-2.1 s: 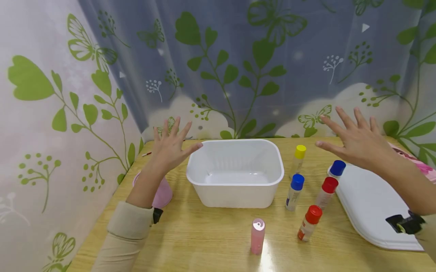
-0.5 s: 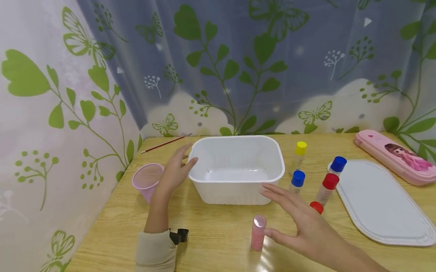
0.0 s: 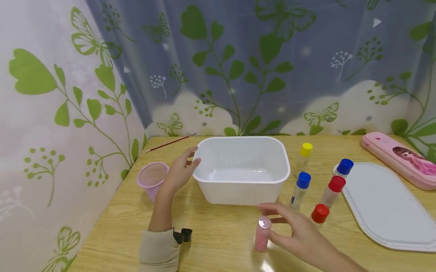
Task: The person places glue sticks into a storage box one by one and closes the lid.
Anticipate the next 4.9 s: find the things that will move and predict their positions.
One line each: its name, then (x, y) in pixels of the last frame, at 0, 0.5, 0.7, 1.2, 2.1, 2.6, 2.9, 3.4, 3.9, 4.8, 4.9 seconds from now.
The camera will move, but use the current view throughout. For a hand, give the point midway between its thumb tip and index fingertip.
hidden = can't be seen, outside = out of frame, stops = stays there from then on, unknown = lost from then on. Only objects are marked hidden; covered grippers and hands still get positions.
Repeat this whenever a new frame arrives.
pink glue stick: (262, 234) (262, 235) (260, 233) (256, 213) (234, 174) (220, 155) (215, 152) (216, 161) (211, 171) (210, 175) (209, 175)
right hand: (258, 214) (258, 216) (256, 214) (254, 195) (233, 154) (217, 135) (211, 135) (211, 146) (208, 160) (207, 167) (207, 167)

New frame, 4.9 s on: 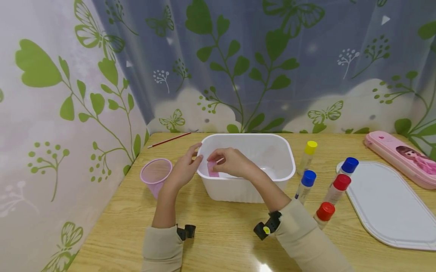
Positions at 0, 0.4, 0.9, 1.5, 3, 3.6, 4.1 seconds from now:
red-capped glue stick: (322, 218) (322, 218) (322, 218) (322, 218) (319, 213) (308, 184) (284, 161)
right hand: (211, 163) (211, 159) (234, 155) (306, 166) (315, 195) (305, 164) (283, 139)

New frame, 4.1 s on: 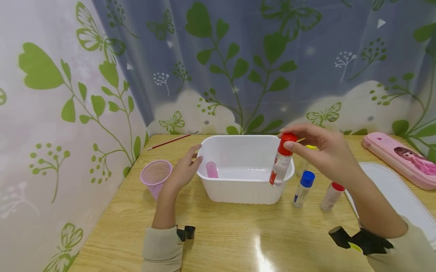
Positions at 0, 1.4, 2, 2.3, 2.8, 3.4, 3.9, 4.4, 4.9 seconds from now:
red-capped glue stick: (282, 160) (239, 162) (236, 171) stops
right hand: (281, 140) (233, 150) (232, 164) (232, 166) (232, 166) (257, 155) (302, 170) (300, 175) (301, 176)

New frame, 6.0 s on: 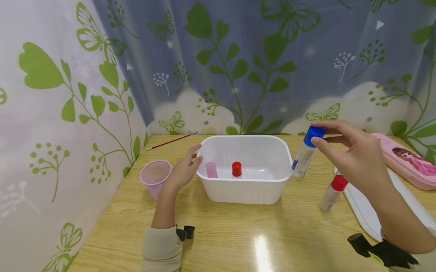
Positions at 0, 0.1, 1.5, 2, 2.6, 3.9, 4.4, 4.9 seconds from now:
blue-capped glue stick: (307, 152) (299, 149) (263, 165) (263, 169) (263, 172) stops
right hand: (308, 135) (300, 131) (261, 154) (260, 159) (260, 163) (259, 165) (259, 165) (290, 160)

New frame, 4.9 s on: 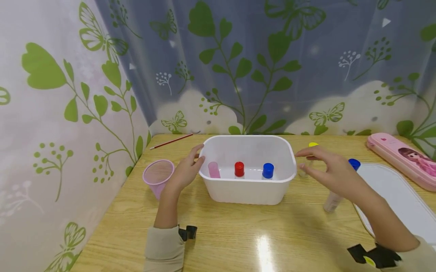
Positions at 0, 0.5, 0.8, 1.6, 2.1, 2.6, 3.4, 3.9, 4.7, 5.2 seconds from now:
red-capped glue stick: (332, 201) (332, 201) (342, 194) (340, 193) (340, 181) (331, 162) (283, 139) (254, 135) (227, 137) (221, 145)
right hand: (293, 160) (328, 174) (329, 177) (333, 178) (334, 164) (328, 142) (280, 121) (249, 118) (221, 122) (217, 130)

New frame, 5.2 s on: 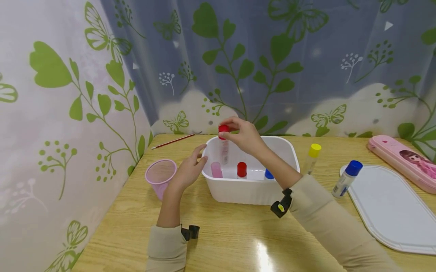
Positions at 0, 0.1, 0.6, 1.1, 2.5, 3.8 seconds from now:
red-capped glue stick: (224, 145) (224, 147) (220, 153) (219, 157) (219, 160) (219, 161)
right hand: (220, 131) (220, 133) (216, 140) (215, 147) (216, 155) (269, 132)

